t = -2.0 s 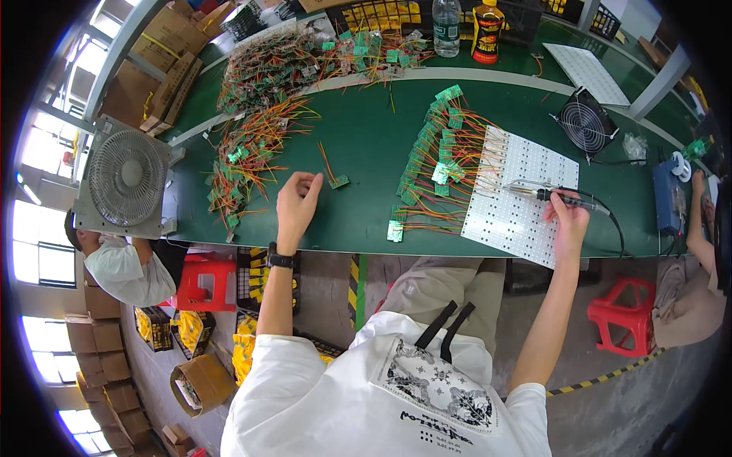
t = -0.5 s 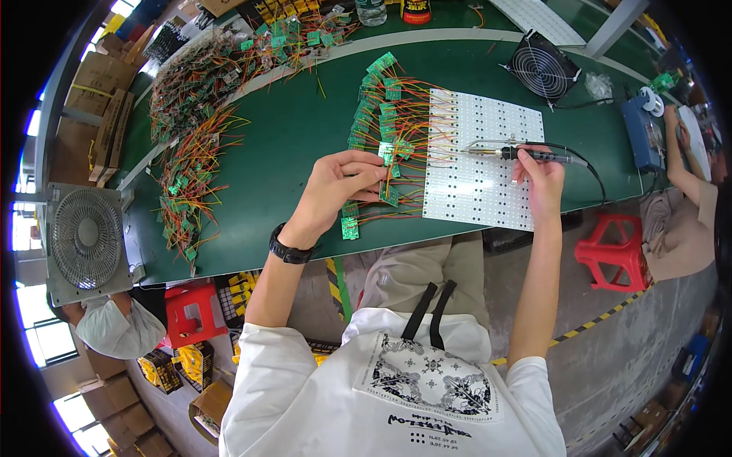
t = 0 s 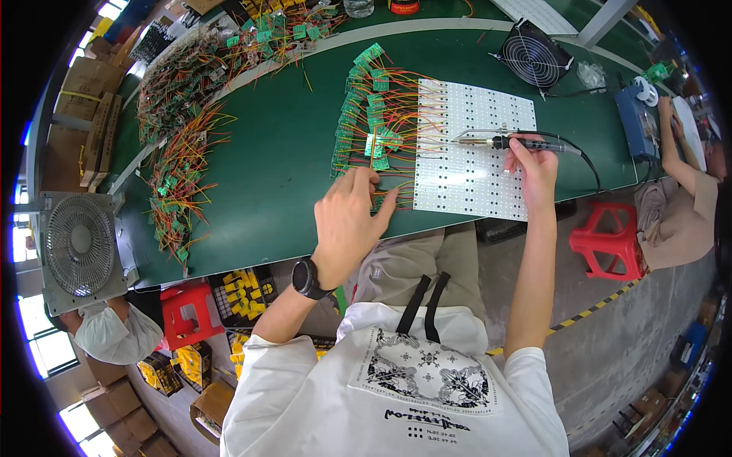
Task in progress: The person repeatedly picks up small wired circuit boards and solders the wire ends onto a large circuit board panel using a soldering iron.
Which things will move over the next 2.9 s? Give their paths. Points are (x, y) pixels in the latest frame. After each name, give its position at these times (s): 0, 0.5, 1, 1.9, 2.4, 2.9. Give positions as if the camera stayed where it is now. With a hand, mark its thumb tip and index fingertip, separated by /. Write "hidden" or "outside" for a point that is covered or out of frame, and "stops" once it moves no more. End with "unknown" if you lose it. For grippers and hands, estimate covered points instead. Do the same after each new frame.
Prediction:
small green wired circuit board: (380, 186) (382, 208) (381, 201) hidden hidden hidden
left hand: (393, 192)/(374, 185) (374, 199)/(366, 195) (376, 176)/(375, 172) (442, 148)/(448, 157) (433, 165)/(424, 162) (424, 165)/(429, 157)

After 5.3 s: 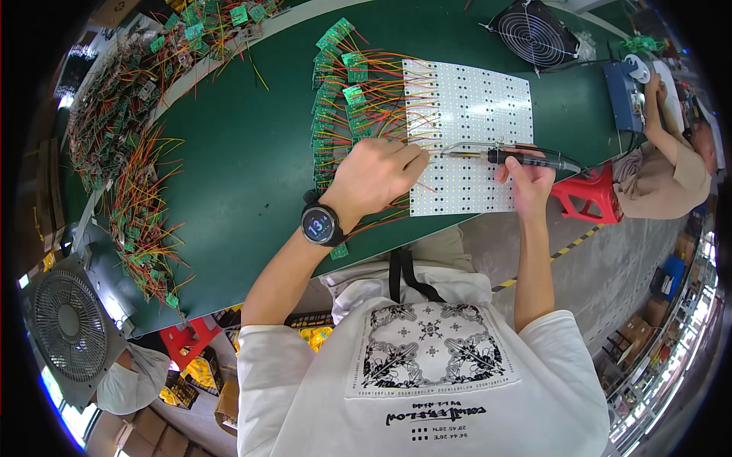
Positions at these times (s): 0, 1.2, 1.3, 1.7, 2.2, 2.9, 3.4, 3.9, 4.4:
left hand: (410, 170)/(419, 156) (427, 177)/(422, 169) (425, 174)/(422, 166) (414, 173)/(414, 169) (413, 173)/(411, 171) (413, 172)/(412, 170) (331, 110)/(325, 102) (143, 210)/(131, 201) (122, 210)/(113, 207)

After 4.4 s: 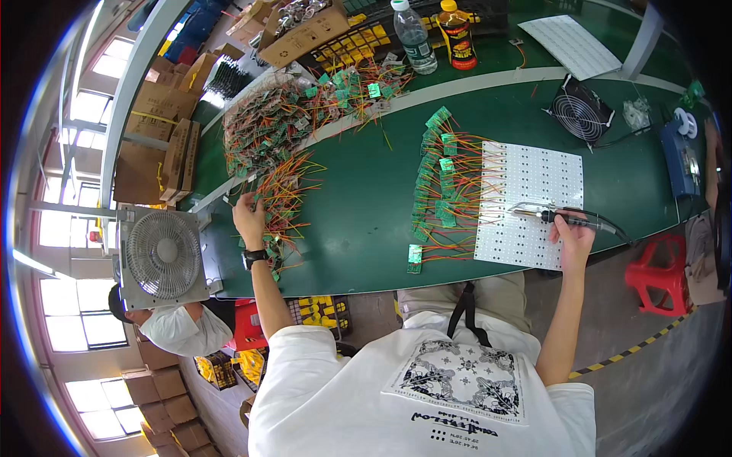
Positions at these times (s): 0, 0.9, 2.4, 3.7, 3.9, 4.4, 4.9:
soldering iron: (560, 215) (561, 215) (555, 220) (559, 231) (559, 231) (561, 218) (562, 224)
small green wired circuit board: (254, 205) (348, 229) (441, 206) stops
left hand: (257, 201)/(251, 196) (354, 219)/(351, 217) (484, 232)/(487, 226) (480, 229)/(484, 225) (480, 229)/(484, 225) (485, 234)/(487, 226) (486, 247)/(480, 244)

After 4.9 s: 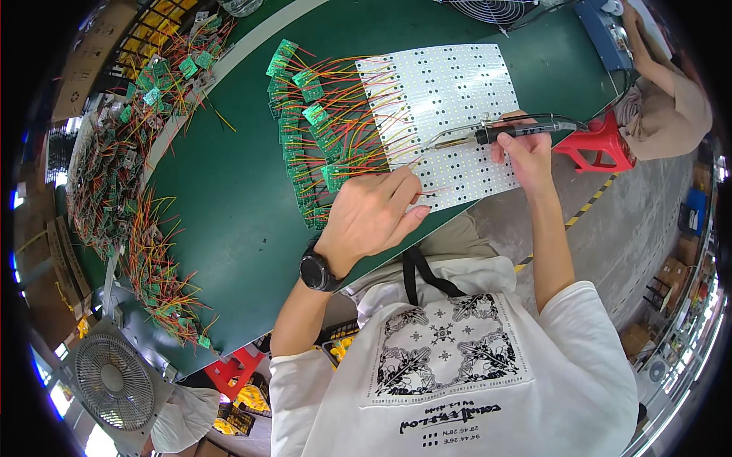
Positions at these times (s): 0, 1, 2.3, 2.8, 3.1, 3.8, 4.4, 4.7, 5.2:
soldering iron: (501, 134) (497, 142) (522, 82) (519, 79) (516, 81) (517, 66) (507, 57) stops
large white circuit panel: (440, 126) (440, 126) (440, 126) (450, 137) (440, 138) stops
small green wired circuit board: hidden hidden hidden hidden hidden hidden hidden (218, 353) (250, 344)
left hand: (417, 199)/(408, 199) (403, 182)/(404, 176) (392, 173)/(392, 157) (413, 227)/(418, 210) (454, 259)/(443, 226) (393, 282)/(367, 266) (230, 340)/(221, 343) (216, 344)/(211, 347) (240, 346)/(236, 342)
right hand: (498, 136)/(496, 123) (496, 147)/(493, 132) (516, 82)/(513, 75) (512, 74)/(510, 68) (510, 75)/(508, 71) (519, 64)/(519, 62) (512, 55)/(511, 54) stops

